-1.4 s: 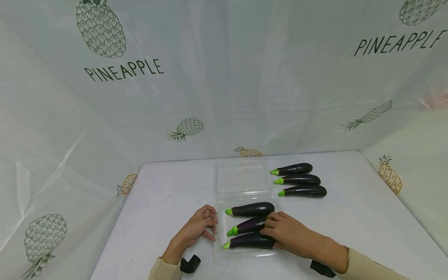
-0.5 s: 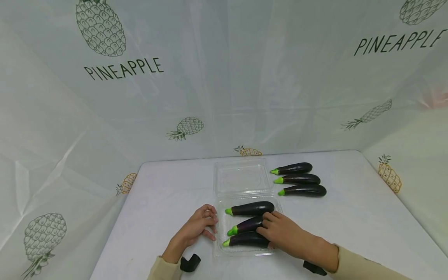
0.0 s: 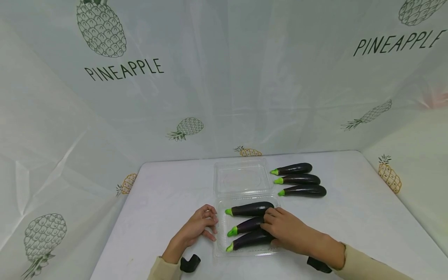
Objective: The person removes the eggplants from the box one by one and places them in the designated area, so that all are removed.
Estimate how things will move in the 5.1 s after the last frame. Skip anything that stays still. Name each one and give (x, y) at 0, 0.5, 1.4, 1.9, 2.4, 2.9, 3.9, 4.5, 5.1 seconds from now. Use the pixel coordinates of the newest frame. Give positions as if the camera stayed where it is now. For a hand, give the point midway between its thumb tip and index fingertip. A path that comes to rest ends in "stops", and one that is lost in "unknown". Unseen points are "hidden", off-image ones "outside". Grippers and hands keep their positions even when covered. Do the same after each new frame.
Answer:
dark purple eggplant: (252, 240) (258, 239) (276, 223) (295, 204) (313, 195) (321, 195) (313, 202) stops
right hand: (270, 241) (273, 238) (290, 217) (310, 204) (327, 197) (334, 198) (326, 205) (325, 205) (314, 207)

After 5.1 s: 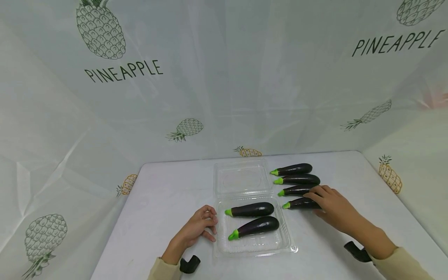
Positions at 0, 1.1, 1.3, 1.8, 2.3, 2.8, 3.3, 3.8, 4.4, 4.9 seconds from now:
dark purple eggplant: (255, 226) (255, 226) (254, 227) (254, 228) (255, 232) (255, 234) (261, 226) (277, 216) (301, 206) (316, 205)
right hand: (314, 207) (269, 227) (267, 229) (267, 230) (267, 233) (265, 231) (273, 221) (290, 212) (316, 207) (332, 208)

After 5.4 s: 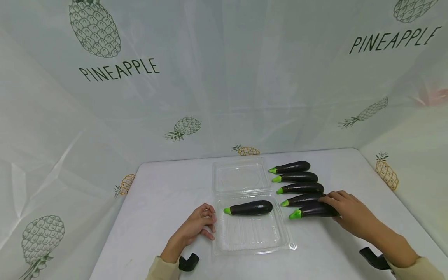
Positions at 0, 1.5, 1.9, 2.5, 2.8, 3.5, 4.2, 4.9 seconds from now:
dark purple eggplant: (249, 208) (249, 208) (249, 208) (249, 208) (249, 208) (248, 209) (249, 218) (250, 216)
right hand: (332, 213) (324, 221) (316, 216) (279, 208) (267, 209) (257, 214) (259, 219) (261, 212)

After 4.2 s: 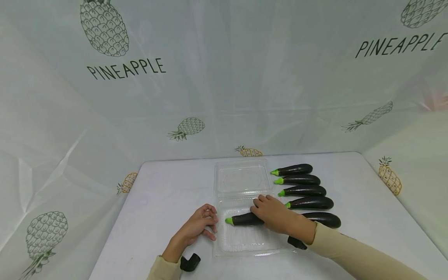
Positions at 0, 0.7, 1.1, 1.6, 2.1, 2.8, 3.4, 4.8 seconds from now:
dark purple eggplant: (251, 219) (253, 217) (262, 211) (285, 206) (308, 210) (323, 223) (321, 234) (318, 235)
right hand: (261, 220) (263, 213) (275, 209) (299, 208) (322, 214) (341, 230) (336, 240) (332, 232)

